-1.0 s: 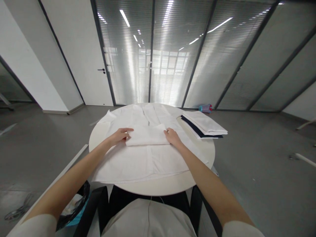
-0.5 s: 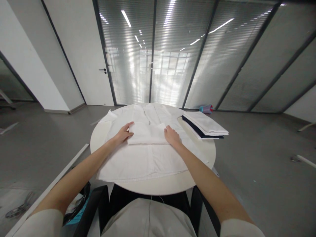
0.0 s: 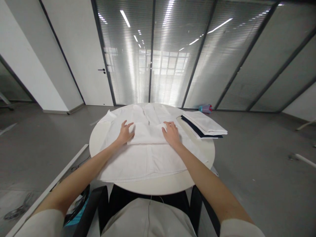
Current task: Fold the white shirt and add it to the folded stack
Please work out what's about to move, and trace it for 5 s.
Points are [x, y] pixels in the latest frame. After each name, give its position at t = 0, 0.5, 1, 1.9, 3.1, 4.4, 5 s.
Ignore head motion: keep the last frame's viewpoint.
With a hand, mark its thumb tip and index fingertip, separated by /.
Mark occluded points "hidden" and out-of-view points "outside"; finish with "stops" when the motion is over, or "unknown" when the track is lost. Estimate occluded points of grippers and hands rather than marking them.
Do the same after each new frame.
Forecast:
left hand: [134, 133]/[134, 124] [145, 137]/[143, 131] [148, 137]/[147, 130] [147, 134]/[149, 126] [133, 123]/[132, 124] [147, 134]/[149, 127] [136, 99]/[134, 103]
right hand: [163, 128]/[164, 123] [154, 133]/[156, 129] [149, 135]/[150, 129] [152, 132]/[150, 128] [163, 127]/[165, 129] [151, 134]/[151, 129] [152, 134]/[151, 129]

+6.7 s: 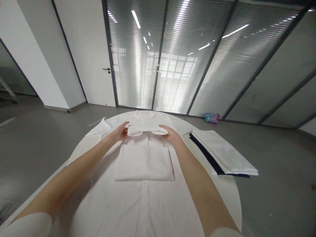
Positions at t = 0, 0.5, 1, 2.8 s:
left hand: [130, 122]/[132, 126] [136, 121]/[139, 122] [136, 119]/[142, 123] unknown
right hand: [159, 124]/[157, 124] [157, 116]/[155, 113] [156, 116]/[155, 113] [158, 137]/[159, 132]

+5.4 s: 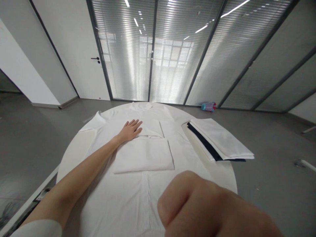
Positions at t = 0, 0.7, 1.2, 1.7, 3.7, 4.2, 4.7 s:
white shirt: [145, 140] [145, 140] [145, 140] [145, 140] [143, 128] stops
left hand: [141, 129]/[142, 122] [141, 129]/[142, 122] [140, 127]/[141, 123] [135, 157]/[142, 144] [131, 123]/[127, 123] [131, 117]/[127, 120] [133, 115]/[129, 113]

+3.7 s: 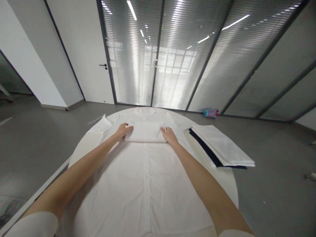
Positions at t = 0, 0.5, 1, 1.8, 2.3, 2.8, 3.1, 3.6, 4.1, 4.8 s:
left hand: [135, 127]/[131, 127] [135, 121]/[131, 123] [138, 119]/[134, 117] [135, 136]/[136, 126] [136, 131]/[141, 126] [135, 131]/[144, 126] [136, 135]/[143, 128] [148, 130]/[149, 122] [145, 131]/[144, 122] [140, 124]/[134, 121]

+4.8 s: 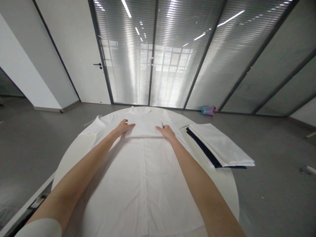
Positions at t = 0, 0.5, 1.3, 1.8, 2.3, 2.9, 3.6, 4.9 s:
white shirt: [145, 128] [145, 126] [186, 131] [220, 136] stops
white shirt: [145, 162] [145, 162] [145, 162] [145, 162] [145, 162] [145, 162] [145, 162] [137, 151]
left hand: [135, 125]/[129, 122] [133, 123]/[128, 116] [133, 122]/[132, 123] [134, 123]/[132, 124] [136, 125]/[135, 127] [112, 125]/[109, 120] [109, 126]/[105, 122] [130, 118]/[133, 117]
right hand: [156, 127]/[161, 129] [157, 123]/[156, 123] unknown

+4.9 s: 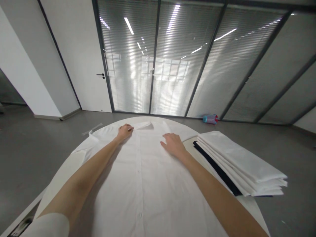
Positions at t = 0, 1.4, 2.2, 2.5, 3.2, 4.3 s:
white shirt: [139, 172] [141, 172] hidden hidden [140, 177] [141, 186]
left hand: [132, 129]/[134, 129] [135, 132]/[136, 128] [135, 132]/[132, 126] [134, 132]/[132, 127] [137, 122]/[138, 121] [105, 138]/[112, 131]
right hand: [161, 141]/[162, 136] [140, 130]/[143, 125] unknown

